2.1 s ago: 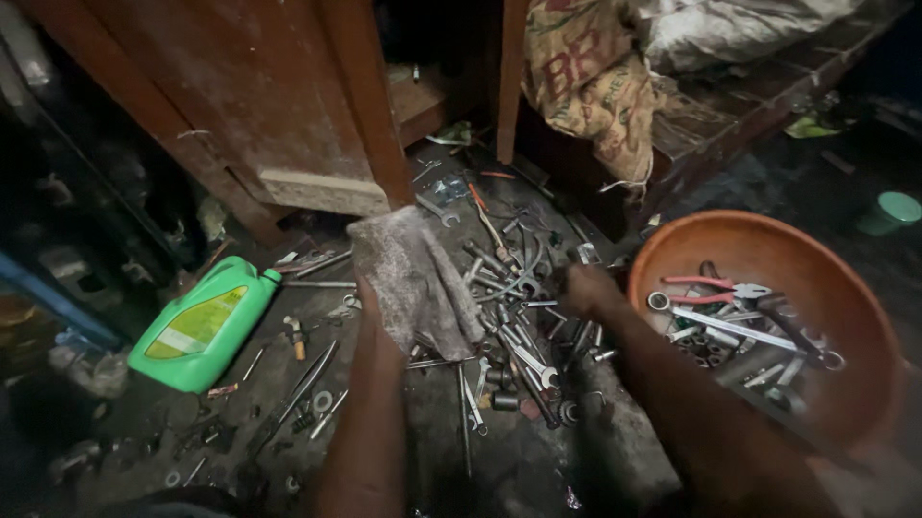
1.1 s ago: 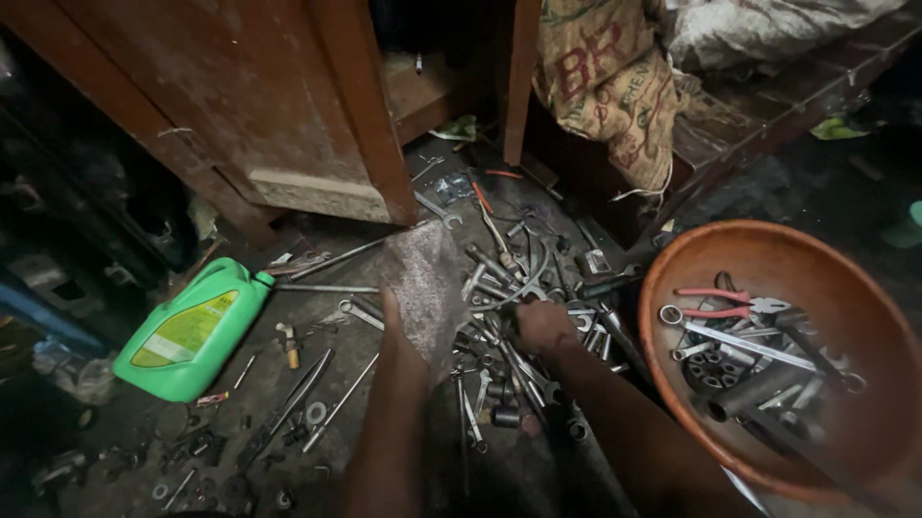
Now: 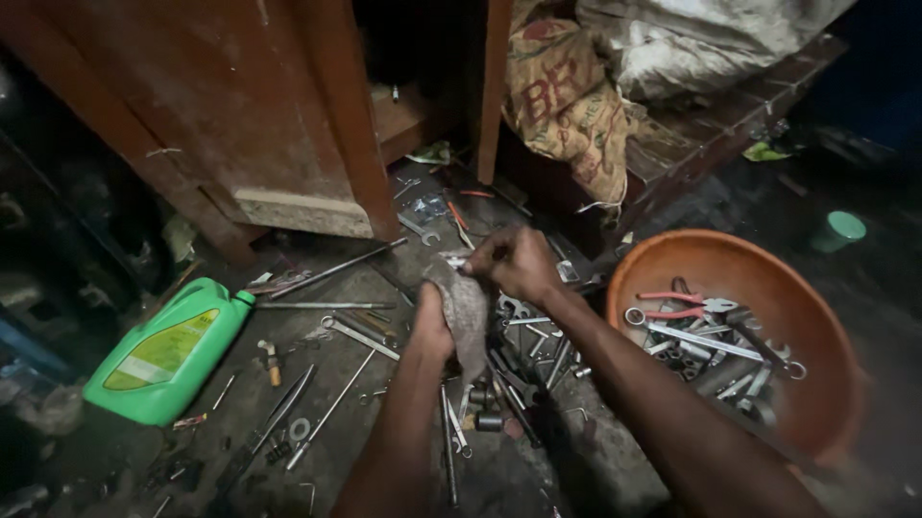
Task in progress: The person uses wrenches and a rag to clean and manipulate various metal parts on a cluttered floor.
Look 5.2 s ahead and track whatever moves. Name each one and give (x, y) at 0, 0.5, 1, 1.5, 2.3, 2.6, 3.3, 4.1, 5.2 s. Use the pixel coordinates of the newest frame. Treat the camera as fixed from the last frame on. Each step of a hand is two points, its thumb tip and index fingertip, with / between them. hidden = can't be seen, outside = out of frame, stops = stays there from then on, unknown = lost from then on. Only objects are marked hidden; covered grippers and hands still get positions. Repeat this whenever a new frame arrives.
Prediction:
grey cleaning rag: (462, 305) (471, 305) (479, 290) (477, 299) (460, 288) (463, 284) (427, 275) (461, 254) (405, 284)
short chrome socket: (457, 262) (458, 265) (459, 268) (471, 271) (494, 275) (489, 276) (506, 240) (501, 276) hidden
left hand: (438, 263)/(467, 263) (459, 259)/(482, 268) (449, 267)/(465, 259) (463, 260)/(475, 254) (447, 266)/(446, 243) (457, 271)/(454, 233) (384, 256)/(410, 231) (481, 265)/(476, 236) (361, 258)/(395, 239)
right hand: (471, 269)/(476, 263) (502, 318)/(495, 271) (568, 268)/(567, 273) (482, 261)/(489, 246) (502, 280)/(495, 265) (495, 258)/(511, 288) (509, 251)/(495, 235) (505, 253)/(491, 277) (543, 310)/(543, 304)

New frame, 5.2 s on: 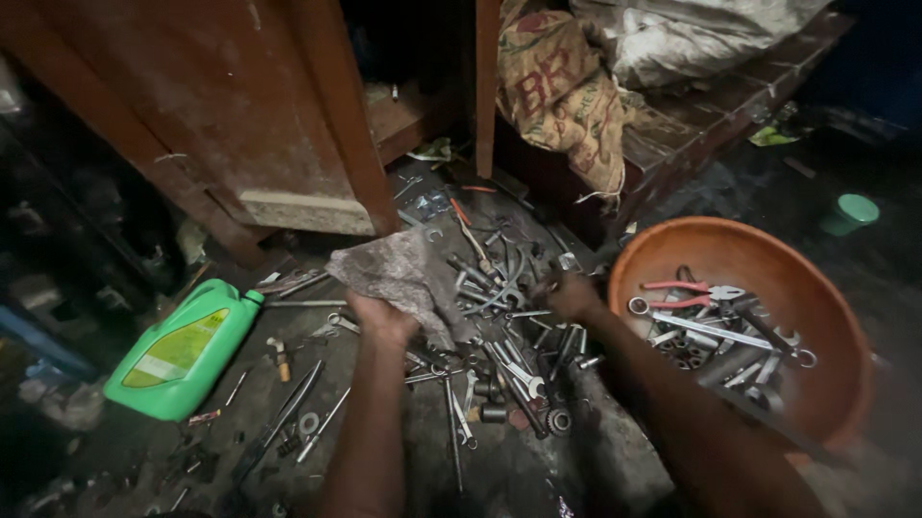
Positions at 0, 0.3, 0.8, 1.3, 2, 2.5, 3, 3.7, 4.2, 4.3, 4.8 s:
grey cleaning rag: (402, 279) (409, 280) (408, 286) (421, 286) (491, 287) (481, 262) (493, 285) (477, 274) stops
slim chrome socket: hidden hidden hidden hidden hidden (474, 240) (492, 237) (487, 247) (494, 244) (493, 247) (481, 245)
left hand: (358, 255)/(390, 236) (357, 259)/(393, 238) (360, 265)/(392, 245) (383, 267)/(413, 245) (465, 270)/(469, 243) (458, 264)/(461, 238) (475, 264)/(474, 241) (418, 225)/(431, 214) (446, 221)/(462, 220) (457, 223)/(470, 222) (451, 262)/(418, 203)
right hand: (543, 302)/(543, 296) (513, 346)/(499, 334) (500, 357)/(497, 347) (519, 327)/(517, 326) (521, 295)/(517, 238) (518, 248)/(520, 243) (499, 241)/(496, 240) (505, 258)/(487, 241) (495, 256)/(483, 240) (496, 261)/(482, 243) (484, 248)/(482, 253)

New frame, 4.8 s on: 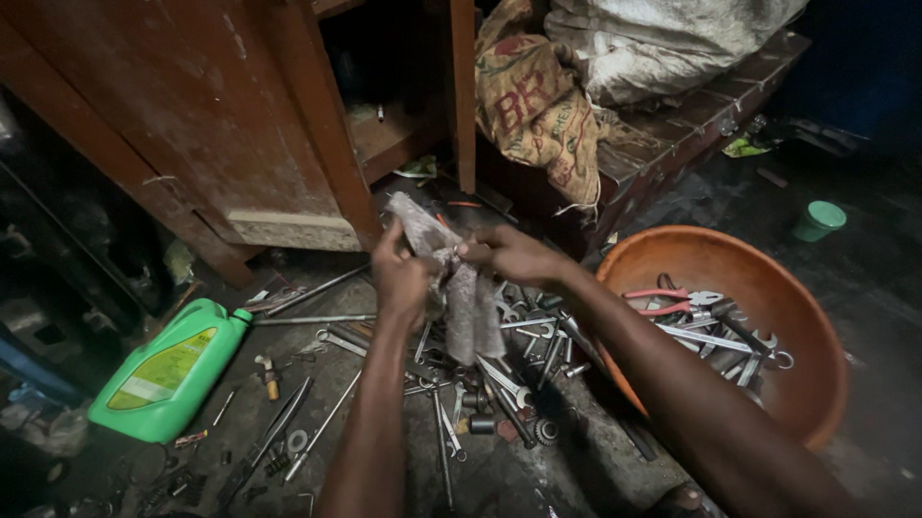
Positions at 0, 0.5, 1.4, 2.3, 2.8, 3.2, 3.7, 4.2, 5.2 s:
grey cleaning rag: (455, 278) (452, 272) (447, 267) (387, 284) (402, 277) (392, 271) (410, 291) (505, 262) (483, 269)
slim chrome socket: (460, 250) (480, 228) (470, 244) hidden hidden hidden hidden hidden hidden
left hand: (431, 266)/(400, 212) (409, 244)/(403, 212) (412, 234)/(403, 202) (365, 258)/(372, 252) (371, 242)/(395, 237) (355, 239)/(380, 231) (394, 262)/(413, 263) (515, 257)/(524, 255) (496, 257)/(510, 257)
right hand: (461, 252)/(462, 259) (484, 221)/(482, 219) (474, 225)/(491, 254) (518, 307)/(524, 300) (505, 321)/(511, 308) (500, 311)/(509, 305) (530, 301)/(534, 290) (523, 253)/(519, 268) (521, 260)/(515, 268)

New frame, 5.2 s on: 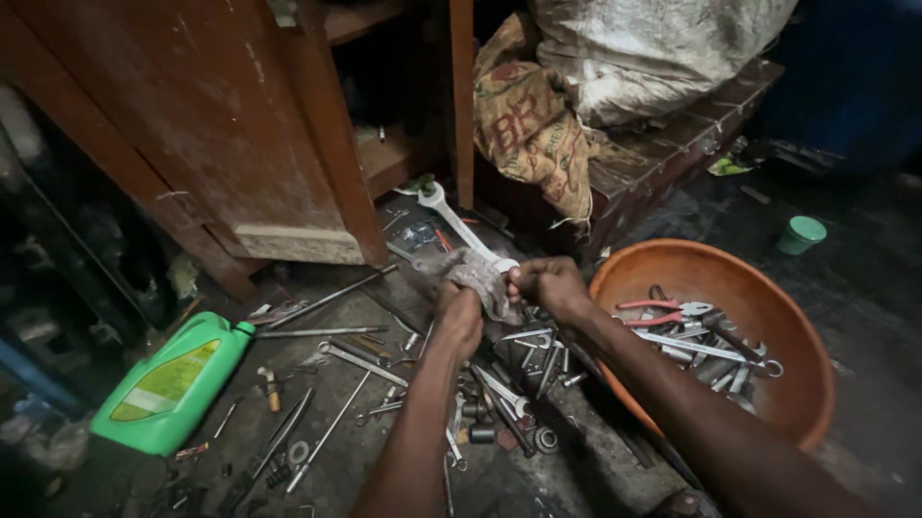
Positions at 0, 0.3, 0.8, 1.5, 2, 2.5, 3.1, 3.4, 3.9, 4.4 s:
grey cleaning rag: (477, 281) (469, 306) (450, 301) (436, 293) (431, 293) (399, 296) (462, 315) (467, 299) (454, 301) (435, 296)
large open-ended wrench: (467, 233) (479, 228) (453, 241) (436, 261) (431, 269) (425, 304) (483, 264) (496, 249) (472, 259) (488, 244)
left hand: (489, 269)/(503, 270) (427, 273)/(459, 268) (470, 270)/(480, 267) (432, 262)/(451, 263) (426, 262)/(427, 265) (382, 271)/(388, 265) (430, 284)/(444, 277) (454, 282)/(461, 273) (428, 283)/(432, 276) (391, 273)/(434, 266)
right hand: (512, 273)/(507, 280) (529, 267)/(519, 270) (506, 277)/(497, 281) (491, 292)/(486, 298) (482, 294)/(484, 304) (478, 321)/(481, 329) (547, 218)/(534, 214) (472, 277)/(463, 287) (483, 296)/(499, 296) (492, 231)/(492, 250)

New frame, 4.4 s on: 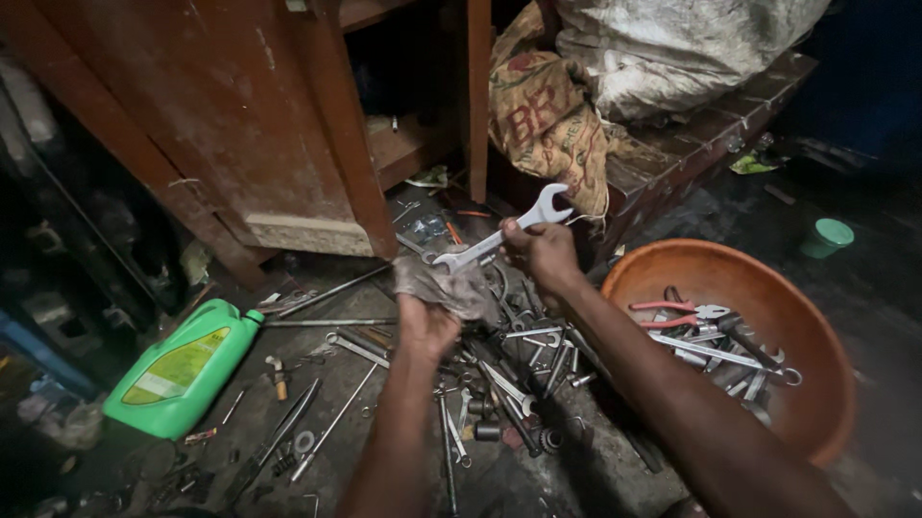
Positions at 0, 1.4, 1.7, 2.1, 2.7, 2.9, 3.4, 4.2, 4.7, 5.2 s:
grey cleaning rag: (445, 288) (418, 289) (462, 298) (460, 288) (452, 288) (450, 288) (458, 293) (426, 299) (417, 303) (442, 309)
large open-ended wrench: (501, 236) (509, 220) (506, 231) (519, 210) (516, 212) (511, 214) (501, 228) (453, 294) (461, 287) (470, 291)
left hand: (401, 263)/(444, 257) (414, 261)/(429, 261) (473, 287)/(477, 277) (447, 269)/(460, 260) (445, 262)/(451, 251) (456, 265)/(463, 259) (448, 275)/(455, 260) (414, 275)/(416, 280) (386, 256)/(425, 264) (415, 272)/(429, 267)
right hand: (506, 223)/(505, 242) (516, 204)/(513, 216) (505, 211)/(507, 227) (534, 192)/(528, 201) (532, 195)/(524, 203) (513, 199)/(509, 208) (493, 216)/(494, 219) (471, 325)/(458, 293) (489, 308)/(472, 290) (506, 303)/(506, 302)

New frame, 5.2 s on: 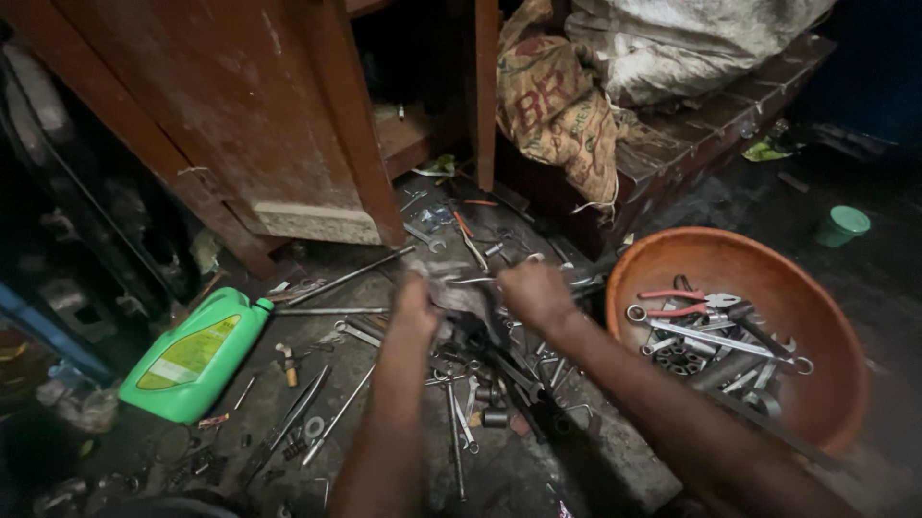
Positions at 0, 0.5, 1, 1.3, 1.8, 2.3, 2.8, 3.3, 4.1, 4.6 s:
grey cleaning rag: (449, 298) (386, 280) (407, 287) (401, 289) (424, 290) (431, 279) (493, 294) (472, 291) (479, 305) (492, 303)
large open-ended wrench: (478, 281) (586, 294) (696, 308) stops
smaller open-ended wrench: hidden hidden hidden hidden hidden (534, 268) (472, 228) (494, 267) (478, 236) (484, 228)
left hand: (422, 260)/(436, 256) (351, 256)/(384, 240) (363, 260)/(389, 244) (364, 264)/(387, 254) (392, 260)/(418, 253) (402, 247)/(427, 247) (496, 248)/(505, 247) (457, 264)/(462, 251) (449, 262)/(465, 255) (461, 263)/(477, 255)
right hand: (514, 292)/(514, 291) (674, 300)/(683, 304) (558, 270)/(566, 267) (526, 300)/(524, 291) (513, 311)/(519, 303) (528, 293)/(530, 305) (504, 257)/(502, 267) (515, 277)/(519, 282) (525, 247)/(522, 239) (507, 284)/(511, 281)

